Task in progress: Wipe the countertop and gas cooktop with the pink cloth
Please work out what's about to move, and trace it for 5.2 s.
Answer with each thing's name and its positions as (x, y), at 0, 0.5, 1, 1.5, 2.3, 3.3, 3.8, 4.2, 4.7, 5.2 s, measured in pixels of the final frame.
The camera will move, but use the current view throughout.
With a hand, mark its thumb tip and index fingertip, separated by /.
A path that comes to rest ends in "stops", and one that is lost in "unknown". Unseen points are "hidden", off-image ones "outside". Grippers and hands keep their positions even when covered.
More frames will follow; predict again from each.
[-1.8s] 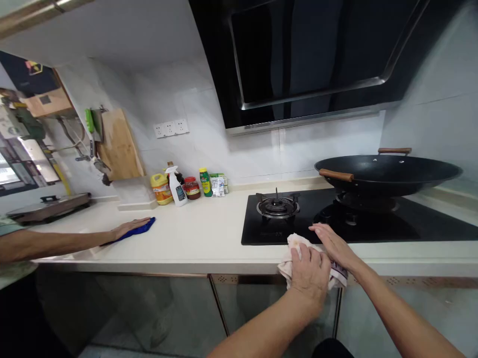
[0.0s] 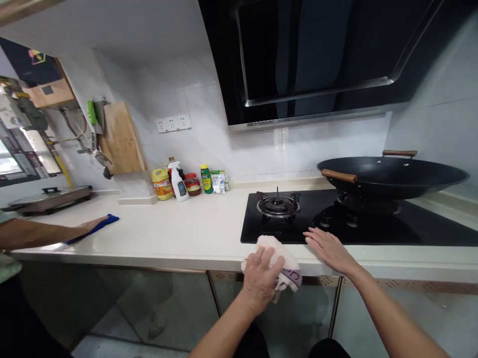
pink cloth with purple pattern: (273, 265) (208, 266) (279, 265) (279, 248) (252, 243) (240, 226) (262, 251) (273, 232) (266, 238) (246, 223)
left hand: (279, 274)/(282, 259) (212, 270)/(211, 253) (295, 279)/(293, 261) (270, 231)/(267, 224) (286, 267)/(274, 243) (252, 224)/(245, 218) (275, 253)/(274, 247) (284, 224)/(279, 222) (279, 245)/(275, 230) (255, 219)/(252, 217)

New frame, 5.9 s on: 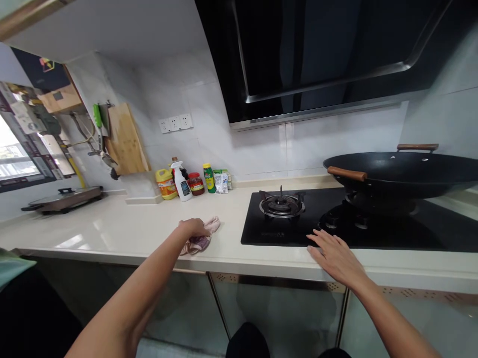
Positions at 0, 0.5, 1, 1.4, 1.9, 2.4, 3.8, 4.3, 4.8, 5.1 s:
pink cloth with purple pattern: (199, 236) (201, 231) (221, 254) (185, 245) (223, 253) (179, 263) (160, 265) (191, 265) (226, 268) (178, 264)
left hand: (211, 236)/(204, 232) (217, 223)/(211, 222) (237, 254)/(236, 243) (204, 233)/(199, 230) (242, 246)/(238, 240) (193, 255)/(193, 248) (167, 274)/(169, 251) (200, 274)/(198, 255) (229, 277)/(234, 258) (181, 270)/(185, 255)

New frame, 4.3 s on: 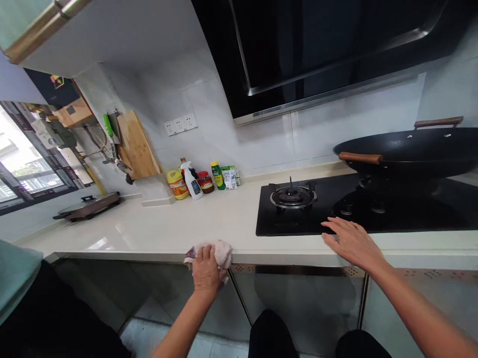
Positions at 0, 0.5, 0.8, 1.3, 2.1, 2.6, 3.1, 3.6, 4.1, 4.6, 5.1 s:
pink cloth with purple pattern: (210, 258) (243, 259) (198, 257) (220, 256) (258, 257) (282, 258) (287, 256) (285, 269) (272, 261) (314, 261) (324, 261)
left hand: (219, 266)/(216, 248) (247, 266)/(251, 249) (201, 263)/(204, 248) (226, 262)/(224, 247) (259, 265)/(265, 246) (291, 267)/(292, 243) (295, 262)/(302, 246) (273, 275)/(283, 268) (250, 244)/(255, 250) (248, 230)/(250, 235) (256, 230)/(255, 235)
right hand: (326, 234)/(323, 225) (329, 235)/(323, 225) (328, 235)/(323, 224) (323, 231)/(322, 224) (326, 230)/(322, 223) (325, 228)/(322, 222) (304, 279)/(294, 261) (296, 273)/(292, 248) (260, 270)/(263, 241) (325, 267)/(320, 243) (310, 270)/(313, 240)

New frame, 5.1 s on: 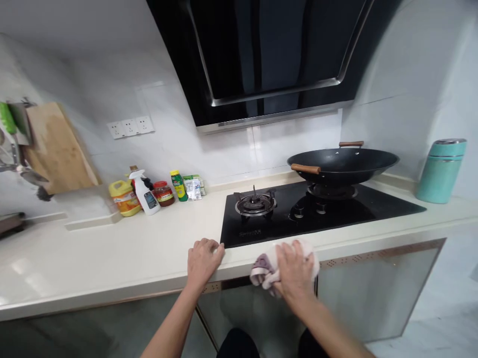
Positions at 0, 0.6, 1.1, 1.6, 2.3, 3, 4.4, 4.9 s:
pink cloth with purple pattern: (284, 266) (270, 269) (324, 261) (295, 261) (335, 237) (299, 243) (289, 241) (248, 243)
right hand: (273, 278)/(274, 248) (273, 280)/(266, 251) (318, 265)/(312, 240) (296, 275)/(287, 246) (351, 233)/(343, 211) (280, 229)/(288, 224) (286, 238)/(285, 219) (238, 234)/(241, 225)

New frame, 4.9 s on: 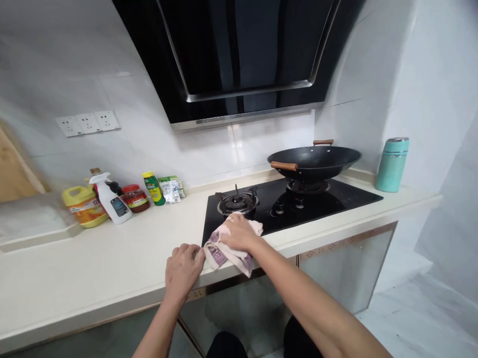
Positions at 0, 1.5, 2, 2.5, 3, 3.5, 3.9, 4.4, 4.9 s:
pink cloth with purple pattern: (232, 245) (293, 246) (232, 266) (307, 243) (297, 246) (228, 269) (305, 245) (284, 252) (247, 264)
left hand: (201, 250)/(200, 253) (194, 272)/(202, 263) (194, 275)/(201, 265) (195, 274)/(201, 266) (196, 274)/(203, 267) (193, 281)/(201, 270) (193, 279)/(202, 269) stops
right hand: (220, 237)/(223, 228) (290, 241)/(292, 233) (229, 285)/(221, 270) (316, 252)/(311, 236) (303, 257)/(295, 240) (238, 275)/(220, 269) (317, 252)/(305, 238) (283, 260)/(274, 243) (261, 268)/(241, 264)

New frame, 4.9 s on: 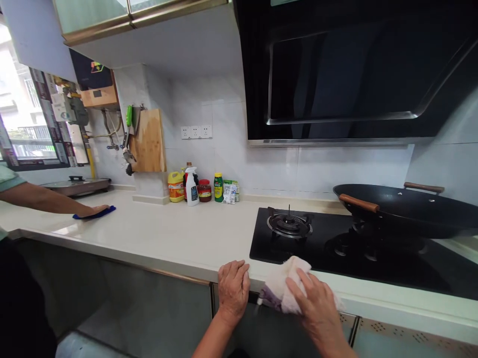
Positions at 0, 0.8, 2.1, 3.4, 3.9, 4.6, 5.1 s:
pink cloth with purple pattern: (293, 286) (322, 294) (278, 265) (280, 248) (265, 249) (255, 256) (255, 243)
left hand: (244, 272)/(249, 268) (245, 271)/(250, 268) (254, 259)/(253, 246) (284, 249)/(283, 238) (273, 248)/(268, 229) (259, 254)/(261, 240) (267, 241)/(265, 227)
right hand: (306, 300)/(287, 283) (325, 297)/(318, 273) (300, 266)/(295, 253) (327, 271)/(326, 258) (327, 271)/(327, 259) (328, 274)/(328, 259) (329, 276)/(328, 260)

